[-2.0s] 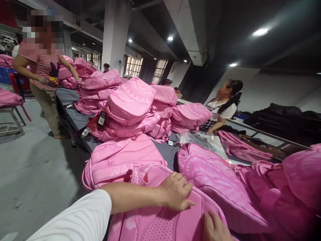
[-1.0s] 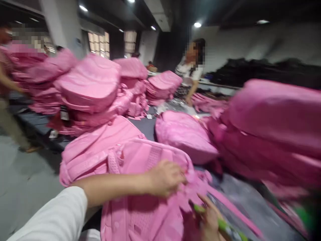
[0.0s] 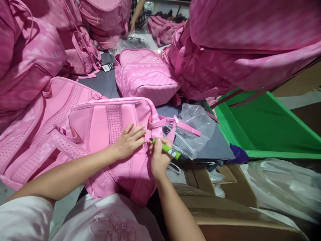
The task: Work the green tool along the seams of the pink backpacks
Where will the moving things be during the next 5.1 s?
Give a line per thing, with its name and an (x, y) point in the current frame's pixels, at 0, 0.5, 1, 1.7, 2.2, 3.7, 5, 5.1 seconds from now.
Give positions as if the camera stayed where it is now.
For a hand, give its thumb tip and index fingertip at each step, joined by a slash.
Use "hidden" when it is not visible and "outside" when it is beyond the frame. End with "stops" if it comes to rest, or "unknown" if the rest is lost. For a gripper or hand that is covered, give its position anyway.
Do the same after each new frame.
green pen-shaped tool: (166, 149) (163, 143) (165, 143) (164, 140) (162, 138) (145, 172) (141, 143) (141, 142)
pink backpack: (114, 147) (114, 144) (112, 143) (111, 139) (113, 140) (128, 177) (127, 164) (127, 163)
left hand: (143, 140)/(142, 140) (143, 141)/(141, 141) (143, 142)/(141, 140) (144, 141)/(142, 140) (144, 140)/(142, 140) (124, 137)/(138, 115) (129, 127)/(137, 113) (130, 127)/(137, 112)
right hand: (159, 136)/(156, 140) (151, 137)/(151, 141) (151, 135)/(151, 140) (151, 134)/(152, 139) (150, 133)/(149, 139) (132, 164)/(133, 150) (134, 144)/(130, 141) (134, 144)/(130, 140)

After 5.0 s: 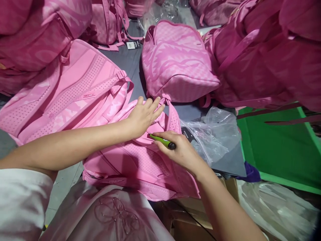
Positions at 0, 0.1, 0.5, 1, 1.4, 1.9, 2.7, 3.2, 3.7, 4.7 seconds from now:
green pen-shaped tool: (163, 141) (162, 140) (161, 141) (158, 140) (158, 141) (158, 140) (156, 147) (127, 163) (124, 158) (115, 155)
pink backpack: (140, 157) (141, 157) (140, 155) (136, 155) (137, 154) (136, 154) (146, 163) (146, 176) (139, 174) (132, 164)
left hand: (150, 120)/(163, 105) (151, 120)/(163, 105) (152, 118)/(162, 105) (153, 118)/(162, 105) (151, 118)/(161, 105) (151, 118)/(161, 105) (138, 125)/(159, 103) (105, 146)/(116, 111) (103, 139)/(119, 111) (104, 137)/(120, 111)
right hand: (155, 141)/(150, 136) (154, 140)/(149, 135) (153, 140)/(147, 135) (150, 139)/(147, 134) (151, 139)/(148, 134) (153, 140)/(149, 135) (148, 146)/(144, 142) (121, 166)/(118, 163) (118, 159)/(116, 151) (111, 155)/(111, 149)

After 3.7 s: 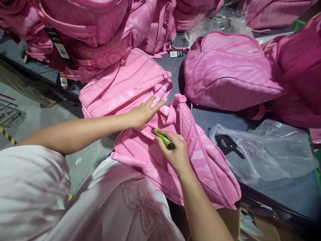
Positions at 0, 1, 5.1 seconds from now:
green pen-shaped tool: (163, 138) (156, 134) (169, 137)
pink backpack: (173, 157) (168, 147) (173, 153)
right hand: (158, 138)/(156, 132) (153, 132)/(153, 129) (159, 137)/(156, 131)

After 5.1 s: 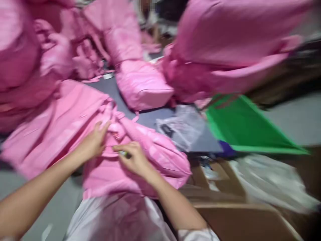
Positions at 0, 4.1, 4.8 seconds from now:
green pen-shaped tool: (123, 153) hidden (159, 159)
pink backpack: (133, 164) (129, 162) (125, 169)
black card tag with pink emblem: (168, 129) hidden (145, 151)
left hand: (100, 145)/(107, 124) (99, 145)/(107, 124) (118, 150)/(117, 131)

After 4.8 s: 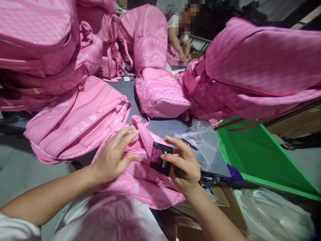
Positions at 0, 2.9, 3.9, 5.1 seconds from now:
green pen-shaped tool: (179, 171) (216, 72) (175, 160) (152, 148)
pink backpack: (138, 171) hidden (173, 78) (173, 78)
pink backpack: (78, 120) (78, 120) (86, 119) (127, 146)
black card tag with pink emblem: (161, 159) hidden (186, 147) (186, 147)
right hand: (166, 160)/(158, 158) (199, 77)/(200, 47) (166, 156)/(161, 151) (149, 147)/(151, 140)

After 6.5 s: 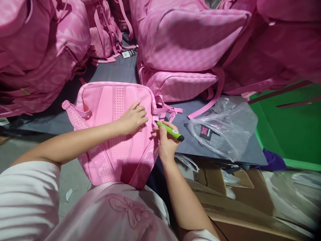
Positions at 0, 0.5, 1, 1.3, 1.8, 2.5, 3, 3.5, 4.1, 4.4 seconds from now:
green pen-shaped tool: (169, 131) (167, 130) (165, 127) (164, 127) (166, 134) (177, 173) (139, 159) (148, 140) (146, 135) (145, 134)
pink backpack: (118, 133) (118, 122) (118, 120) (118, 122) (175, 161) hidden (82, 226) (106, 166) (105, 151) (107, 145)
left hand: (143, 126)/(142, 122) (147, 124)/(142, 125) (147, 124)/(142, 125) (147, 123)/(142, 125) (140, 122)/(136, 123) (129, 141)/(131, 136) (129, 125)/(135, 102) (133, 129)/(146, 101) (134, 121)/(143, 102) (134, 122)/(142, 103)
right hand: (161, 125)/(163, 124) (154, 124)/(156, 127) (154, 123)/(155, 127) (154, 122)/(155, 126) (154, 127)/(153, 125) (163, 159)/(158, 152) (131, 146)/(127, 139) (140, 137)/(144, 129) (141, 136)/(138, 133) (141, 136)/(135, 133)

